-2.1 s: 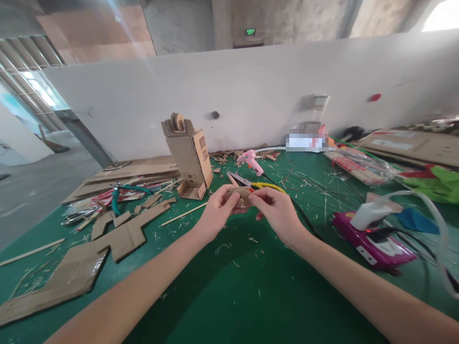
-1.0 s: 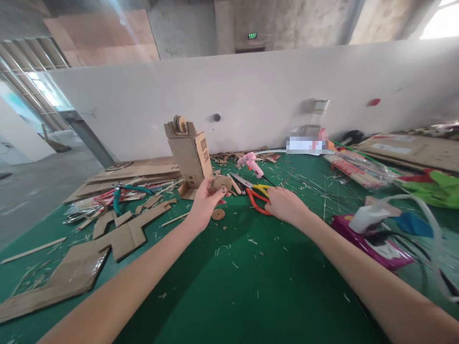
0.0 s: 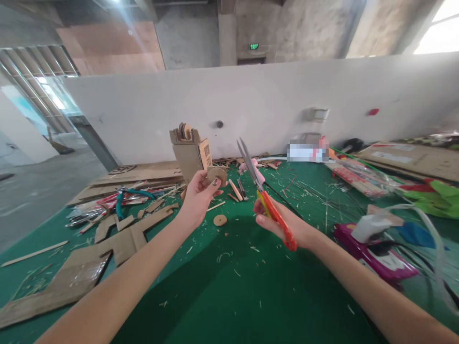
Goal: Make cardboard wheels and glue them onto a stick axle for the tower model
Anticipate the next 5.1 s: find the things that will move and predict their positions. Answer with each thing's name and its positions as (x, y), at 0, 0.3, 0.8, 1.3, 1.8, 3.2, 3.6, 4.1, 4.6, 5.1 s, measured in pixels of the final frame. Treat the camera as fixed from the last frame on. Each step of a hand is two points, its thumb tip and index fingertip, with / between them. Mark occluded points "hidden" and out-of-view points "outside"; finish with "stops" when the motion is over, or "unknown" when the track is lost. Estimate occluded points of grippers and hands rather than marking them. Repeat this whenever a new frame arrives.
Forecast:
scissors with red and yellow handles: (262, 191) (254, 200) (255, 201) stops
left hand: (221, 181)/(215, 176) (221, 179)/(216, 172) (224, 182)/(220, 175) (228, 182)/(225, 177) (228, 181)/(226, 176) (224, 179)/(219, 174) (224, 180)/(223, 176) (226, 183)/(226, 181) (223, 180)/(217, 176) (222, 176)/(220, 174)
right hand: (254, 216)/(256, 214) (248, 228)/(261, 220) (250, 218)/(262, 222) (253, 219)/(263, 224) (253, 219)/(270, 227) (253, 220)/(259, 228) (252, 222)/(257, 226) (251, 220)/(268, 229) (252, 218)/(270, 229) (252, 223)/(256, 226)

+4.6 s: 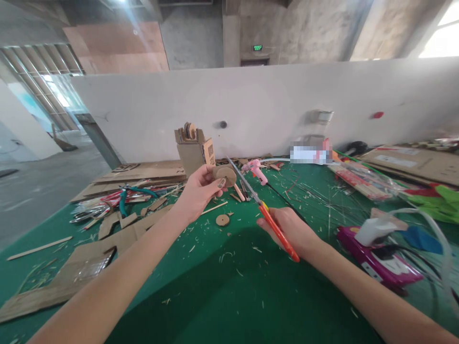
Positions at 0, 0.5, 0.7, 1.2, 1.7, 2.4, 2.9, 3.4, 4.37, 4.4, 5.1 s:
left hand: (229, 180)/(222, 176) (227, 176)/(225, 174) (227, 176)/(227, 174) (228, 177)/(228, 177) (226, 175)/(225, 172) (225, 174)/(226, 171) (228, 174)/(226, 171) (219, 170)/(209, 168) (223, 170)/(216, 166) (223, 170)/(216, 166) (222, 172)/(212, 167)
right hand: (255, 218)/(274, 229) (256, 224)/(260, 227) (255, 222)/(260, 227) (256, 219)/(272, 228) (255, 219)/(273, 230) (256, 220)/(265, 229) (255, 218)/(274, 230) (257, 223)/(259, 228) (253, 218)/(274, 230) (253, 218)/(273, 230) (255, 222)/(260, 229)

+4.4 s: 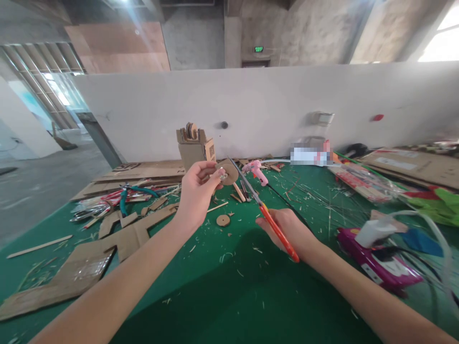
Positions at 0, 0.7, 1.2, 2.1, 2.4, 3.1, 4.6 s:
right hand: (254, 219)/(274, 231) (256, 223)/(261, 230) (255, 220)/(273, 229) (257, 222)/(262, 228) (256, 222)/(263, 229) (256, 220)/(269, 231) (257, 223)/(262, 229)

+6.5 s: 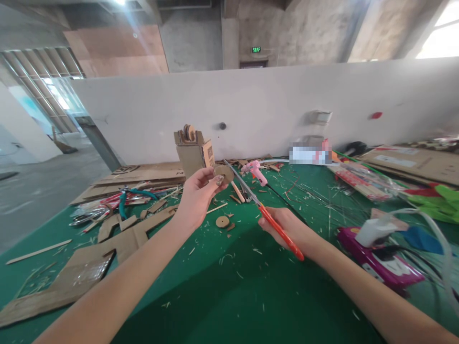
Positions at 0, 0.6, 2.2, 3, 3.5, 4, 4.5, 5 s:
scissors with red and yellow handles: (260, 205) (261, 204) (260, 205) (261, 207) (260, 205) (260, 206) (267, 197) (264, 199)
left hand: (224, 176)/(220, 171) (224, 175)/(222, 170) (219, 172)/(214, 164) (221, 174)/(215, 165) (220, 173)/(216, 164) (223, 175)/(212, 165) (226, 180)/(221, 172) (223, 189)/(231, 186)
right hand: (255, 220)/(270, 228) (256, 217)/(275, 228) (256, 220)/(264, 228) (255, 219)/(276, 230) (255, 221)/(269, 229) (255, 221)/(271, 229) (260, 207)/(270, 225) (261, 211)/(258, 229)

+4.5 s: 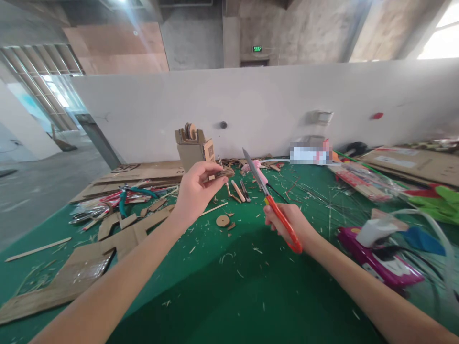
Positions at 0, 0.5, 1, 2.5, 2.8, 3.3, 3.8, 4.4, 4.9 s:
brown cardboard disc: (224, 174) (233, 179) (233, 178) (227, 175) stops
scissors with red and yellow handles: (268, 197) (265, 198) (266, 197) (261, 202) stops
left hand: (227, 179)/(223, 171) (224, 188)/(233, 185) (231, 191)/(235, 182) (231, 180)/(219, 172) (230, 180)/(220, 171) (231, 181)/(222, 170) stops
right hand: (262, 207)/(271, 224) (262, 210)/(259, 228) (263, 210)/(254, 217) (255, 219)/(266, 218) (256, 217)/(267, 212) (259, 213)/(271, 207) (260, 213)/(273, 214) (259, 216)/(272, 217) (258, 216)/(271, 213)

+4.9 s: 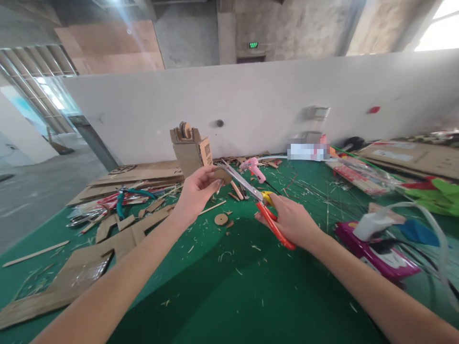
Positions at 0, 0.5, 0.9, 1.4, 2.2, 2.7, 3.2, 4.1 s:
brown cardboard disc: (222, 176) (223, 178) (224, 179) (225, 178) (224, 180) (226, 181) (231, 185) (227, 181)
left hand: (224, 180)/(220, 168) (224, 182)/(224, 169) (225, 183)/(226, 171) (224, 182)/(225, 168) (224, 181)/(223, 172) (226, 183)/(225, 174) (230, 186)/(230, 179) (226, 184)/(226, 174)
right hand: (255, 213)/(268, 210) (256, 216)/(273, 213) (257, 212)/(274, 215) (257, 216)/(276, 222) (256, 215)/(271, 219) (256, 215)/(270, 219) (256, 213)/(273, 221) (256, 214)/(275, 218)

